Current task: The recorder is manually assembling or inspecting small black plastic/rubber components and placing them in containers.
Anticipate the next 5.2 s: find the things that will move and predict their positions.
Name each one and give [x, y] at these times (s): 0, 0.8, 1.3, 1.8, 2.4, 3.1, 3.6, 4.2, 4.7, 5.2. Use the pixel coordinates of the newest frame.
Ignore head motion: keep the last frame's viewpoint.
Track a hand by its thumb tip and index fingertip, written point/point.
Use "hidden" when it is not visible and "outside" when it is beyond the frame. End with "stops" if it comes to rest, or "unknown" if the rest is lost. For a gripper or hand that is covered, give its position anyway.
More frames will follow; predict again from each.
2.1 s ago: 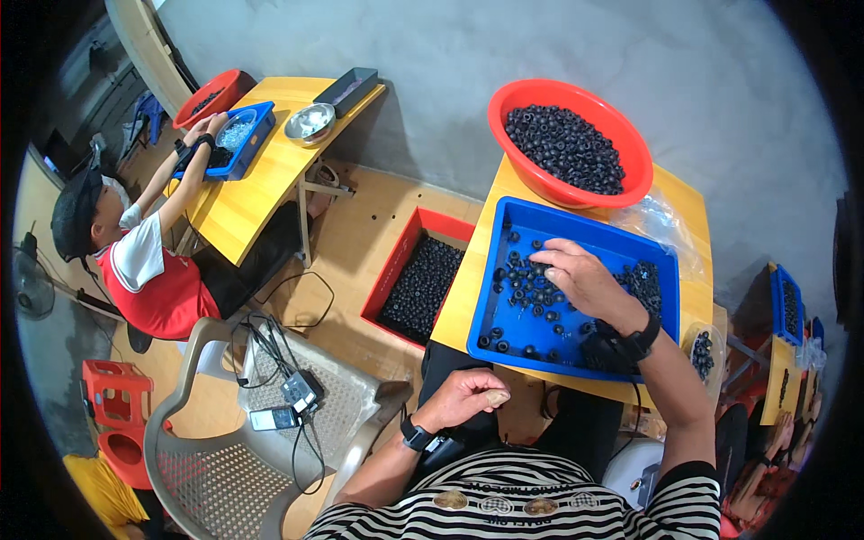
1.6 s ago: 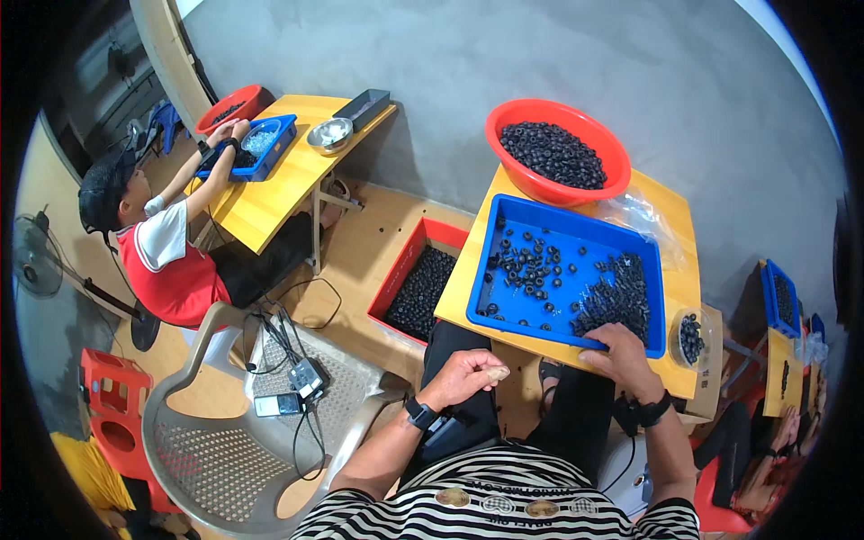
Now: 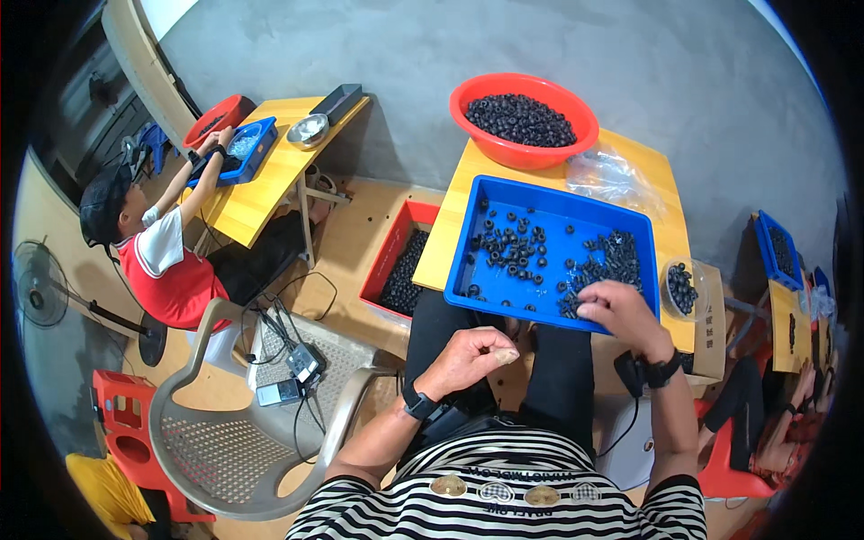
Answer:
black ring-shaped housing: [568, 265] [570, 264] [562, 263] [530, 305] [513, 303] [529, 303] stops
left hand: [511, 355]/[510, 354] [515, 340]/[509, 346] [520, 312]/[525, 298] [521, 307]/[532, 295] [504, 299]/[518, 293] [528, 315]/[535, 291] [525, 312]/[535, 295] [533, 320]/[544, 308] [527, 316]/[532, 297] [524, 316]/[532, 303]
right hand: [585, 312]/[585, 300] [579, 268]/[574, 259] [568, 276]/[568, 260] [559, 298]/[554, 281] [575, 270]/[573, 266] [556, 298]/[552, 289] [555, 305]/[554, 295] [541, 316]/[534, 299] [550, 309]/[545, 297] [539, 309]/[538, 302]

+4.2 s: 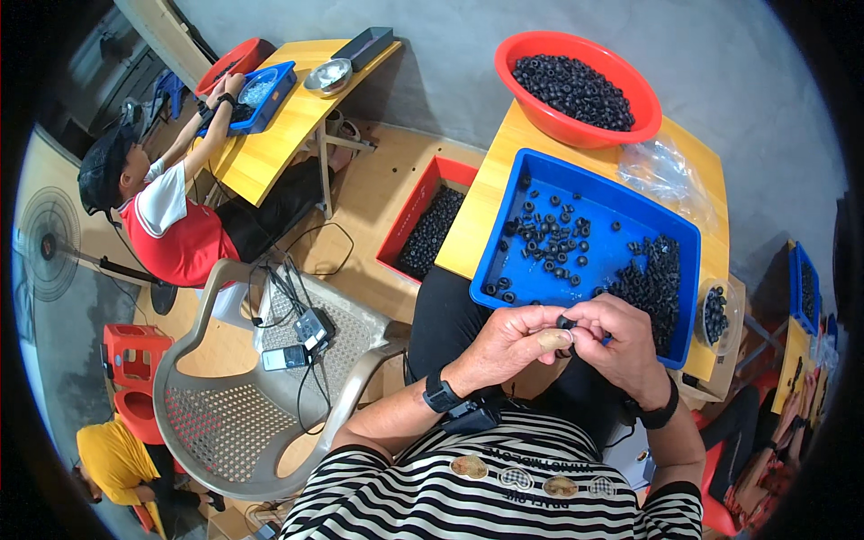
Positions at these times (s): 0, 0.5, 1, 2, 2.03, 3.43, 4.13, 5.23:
black ring-shaped housing: [566, 323] [568, 319] [563, 321] [550, 334] [550, 333] [572, 320] [567, 320] [566, 323]
small black plug insert: hidden hidden hidden hidden hidden [597, 318] [576, 320] [576, 321]
left hand: [565, 335]/[578, 321] [559, 328]/[567, 306] [556, 327]/[567, 313] [545, 344]/[556, 321] [544, 343]/[555, 320] [567, 333]/[577, 307] stops
right hand: [575, 332]/[572, 313] [585, 325]/[583, 312] [575, 325]/[575, 318] [627, 300]/[628, 293] [624, 299]/[625, 293] [603, 314]/[602, 315] [583, 316]/[577, 315] [574, 330]/[577, 319]

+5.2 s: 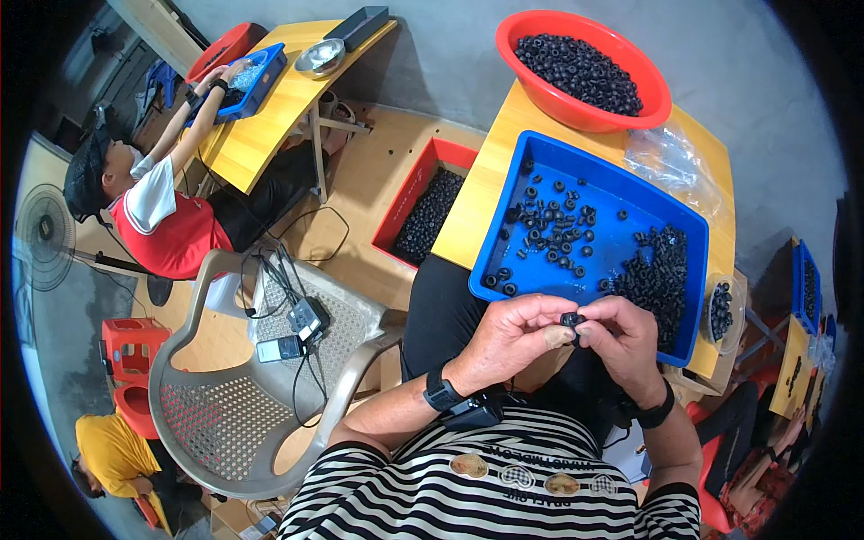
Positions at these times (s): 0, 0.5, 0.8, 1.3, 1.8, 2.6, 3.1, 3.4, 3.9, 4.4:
black ring-shaped housing: [570, 320] [569, 320] [568, 319] [568, 316] [569, 322] [577, 330] [572, 327] [571, 334] stops
left hand: [567, 336]/[577, 306] [568, 337]/[578, 308] [566, 335]/[575, 307] [565, 330]/[578, 306] [562, 331]/[575, 312] [575, 344]/[585, 327] [570, 345]/[581, 320] [567, 351]/[576, 321] stops
right hand: [578, 327]/[582, 315] [578, 327]/[582, 314] [575, 326]/[581, 315] [574, 323]/[582, 305] [564, 330]/[576, 306] [561, 339]/[581, 321] [560, 342]/[585, 318] [577, 346]/[586, 326] stops

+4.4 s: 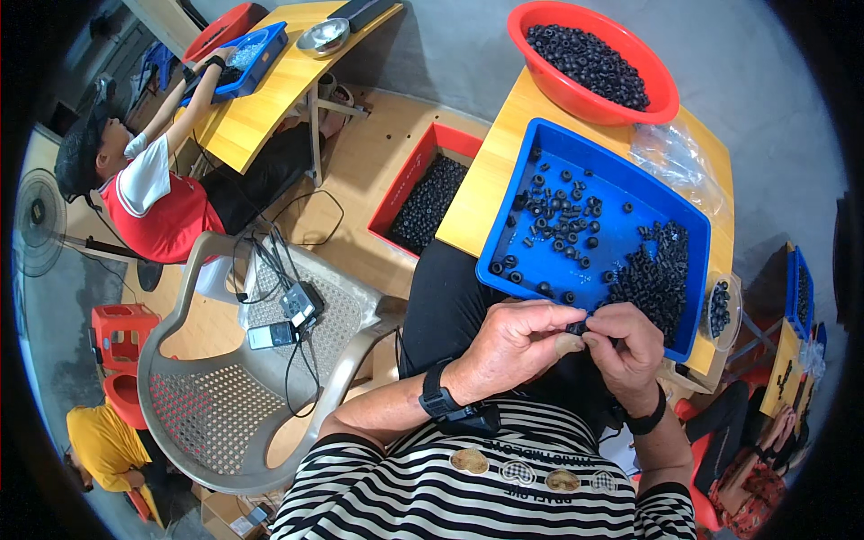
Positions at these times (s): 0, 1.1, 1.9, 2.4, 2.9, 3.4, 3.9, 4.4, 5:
black ring-shaped housing: [575, 328] [567, 328] [562, 316] [566, 322] [673, 291] hidden hidden hidden hidden
black ring-shaped housing: hidden hidden hidden [607, 276] [607, 276] [607, 276] [608, 276] [594, 303] [577, 319]
left hand: [575, 345]/[585, 315] [566, 339]/[578, 322] [563, 333]/[571, 307] [566, 335]/[577, 313] [558, 334]/[570, 301] [547, 321]/[556, 300] [547, 326]/[556, 305] [565, 323]/[575, 296] [564, 323]/[576, 308]
right hand: [584, 332]/[594, 323] [560, 336]/[576, 322] [557, 326]/[573, 313] [552, 333]/[574, 316] [669, 305]/[682, 288] [707, 293]/[712, 279] [607, 287]/[608, 271] [591, 314]/[599, 282] [571, 327]/[582, 307]

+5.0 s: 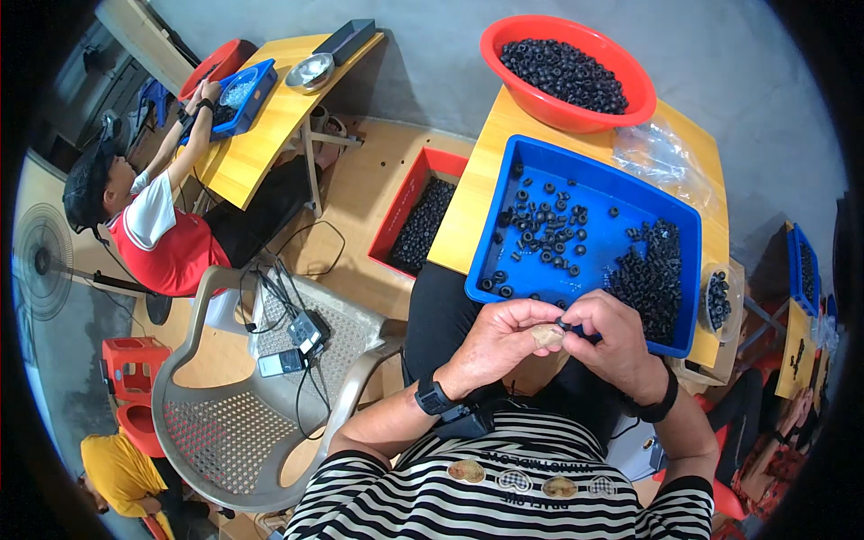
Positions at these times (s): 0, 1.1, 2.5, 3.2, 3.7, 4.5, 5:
black ring-shaped housing: [564, 325] [559, 329] [552, 336] [538, 332] [551, 330] [553, 332] [537, 333]
left hand: [554, 331]/[566, 315] [548, 324]/[569, 323] [552, 354]/[557, 324] [538, 351]/[542, 325] [553, 346]/[557, 319] [552, 349]/[556, 323] [536, 350]/[539, 325]
right hand: [562, 333]/[569, 313] [560, 336]/[562, 318] [560, 341]/[552, 337] [582, 293]/[582, 285] [587, 313]/[587, 302] [625, 271]/[630, 242] [624, 265]/[623, 250]

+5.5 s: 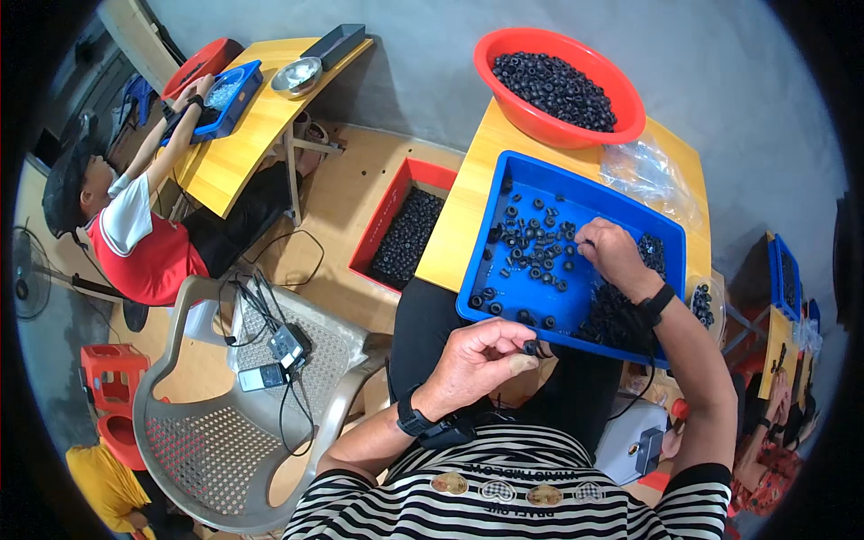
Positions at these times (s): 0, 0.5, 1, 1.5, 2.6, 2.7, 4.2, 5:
black ring-shaped housing: [531, 347] [540, 338] [545, 344] [541, 349] [532, 346] [531, 345] [547, 347] [548, 349]
small black plug insert: hidden hidden hidden hidden [618, 249] [617, 248] [561, 348] [556, 352]
left hand: [531, 363]/[533, 339] [541, 352]/[543, 329] [547, 361]/[547, 338] [544, 362]/[545, 340] [532, 362]/[536, 336] [532, 362]/[535, 336] [546, 360]/[547, 335] [549, 361]/[550, 339]
right hand: [585, 250]/[581, 239] [556, 336]/[555, 328] [556, 346]/[555, 340] [550, 352]/[550, 342] [621, 258]/[619, 246] [620, 257]/[618, 244] [566, 355]/[563, 340] [566, 353]/[562, 345]

